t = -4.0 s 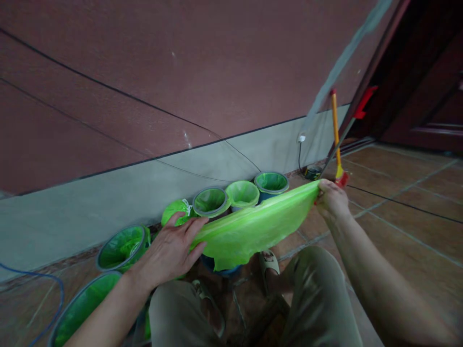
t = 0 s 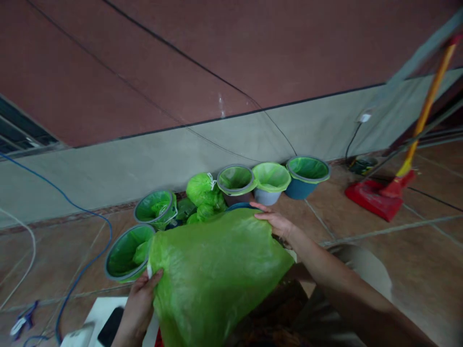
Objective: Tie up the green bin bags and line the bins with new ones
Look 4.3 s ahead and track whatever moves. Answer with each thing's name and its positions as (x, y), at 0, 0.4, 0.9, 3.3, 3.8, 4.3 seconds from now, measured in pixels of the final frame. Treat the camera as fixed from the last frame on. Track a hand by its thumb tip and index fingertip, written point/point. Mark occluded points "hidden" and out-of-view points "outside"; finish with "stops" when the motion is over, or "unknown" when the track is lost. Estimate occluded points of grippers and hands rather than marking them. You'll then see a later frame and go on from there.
green bin bag: (217, 270) (218, 247) (238, 231) (248, 231) (257, 226) (255, 226)
left hand: (164, 273)/(162, 269) (159, 241)/(151, 223) (179, 219)/(181, 215) (248, 207)/(248, 212) (235, 210)/(237, 213) (234, 212)/(241, 210)
right hand: (256, 217)/(250, 205) (281, 205)/(272, 192) (295, 206)/(288, 204) (246, 224)/(247, 214) (263, 229)/(262, 228) (249, 211)/(251, 215)

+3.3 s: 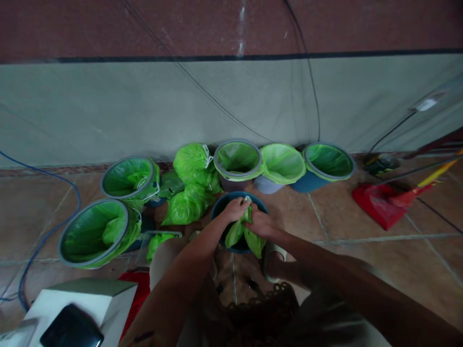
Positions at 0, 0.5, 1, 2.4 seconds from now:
green bin bag: (244, 231) (256, 227) (255, 228) (246, 222)
left hand: (249, 202)/(248, 207) (232, 204)/(235, 206) (231, 205)/(239, 202) (215, 212)/(215, 204)
right hand: (244, 223)/(246, 209) (263, 232)/(261, 230) (251, 209)/(252, 212) (264, 213)/(265, 205)

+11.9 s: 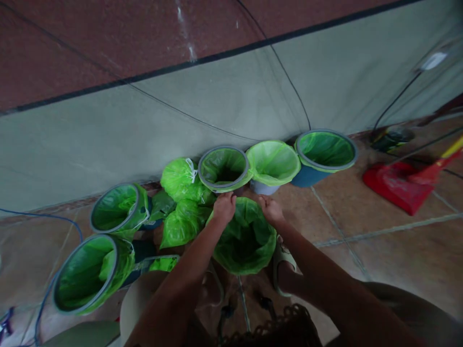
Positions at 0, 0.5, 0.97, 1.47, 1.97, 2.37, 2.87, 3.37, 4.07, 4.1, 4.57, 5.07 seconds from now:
grey bin rim ring: (224, 167) (224, 167) (224, 167) (224, 167) (224, 167) (224, 167) (224, 167) (224, 167) (222, 168) (222, 168) (221, 209) (257, 221)
left hand: (234, 198)/(233, 194) (233, 208)/(234, 205) (228, 203)/(221, 193) (227, 205)/(228, 204) (226, 220)/(219, 203) (227, 204)/(222, 196) (232, 205)/(234, 203) (228, 206)/(224, 198) unknown
right hand: (260, 199)/(257, 201) (253, 210)/(251, 205) (268, 225)/(269, 223) (237, 201)/(233, 200) (245, 206)/(245, 206) (264, 216)/(266, 219) (248, 203)/(245, 206) (250, 206)/(250, 197) (227, 186)/(226, 187) (227, 184)/(225, 186) (251, 242)/(241, 234) (290, 239)/(299, 223)

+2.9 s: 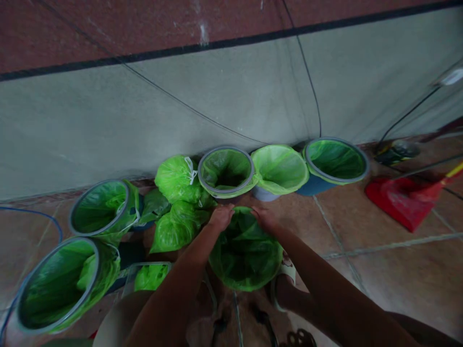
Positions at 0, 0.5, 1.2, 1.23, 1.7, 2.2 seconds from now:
grey bin rim ring: (226, 171) (226, 171) (225, 171) (225, 171) (225, 220) (263, 236)
left hand: (234, 212)/(235, 210) (229, 214)/(225, 204) unknown
right hand: (251, 212)/(247, 214) (253, 215)/(253, 204) (230, 191)/(228, 193) (230, 190)/(228, 191) (260, 266)/(248, 254) (301, 261)/(311, 243)

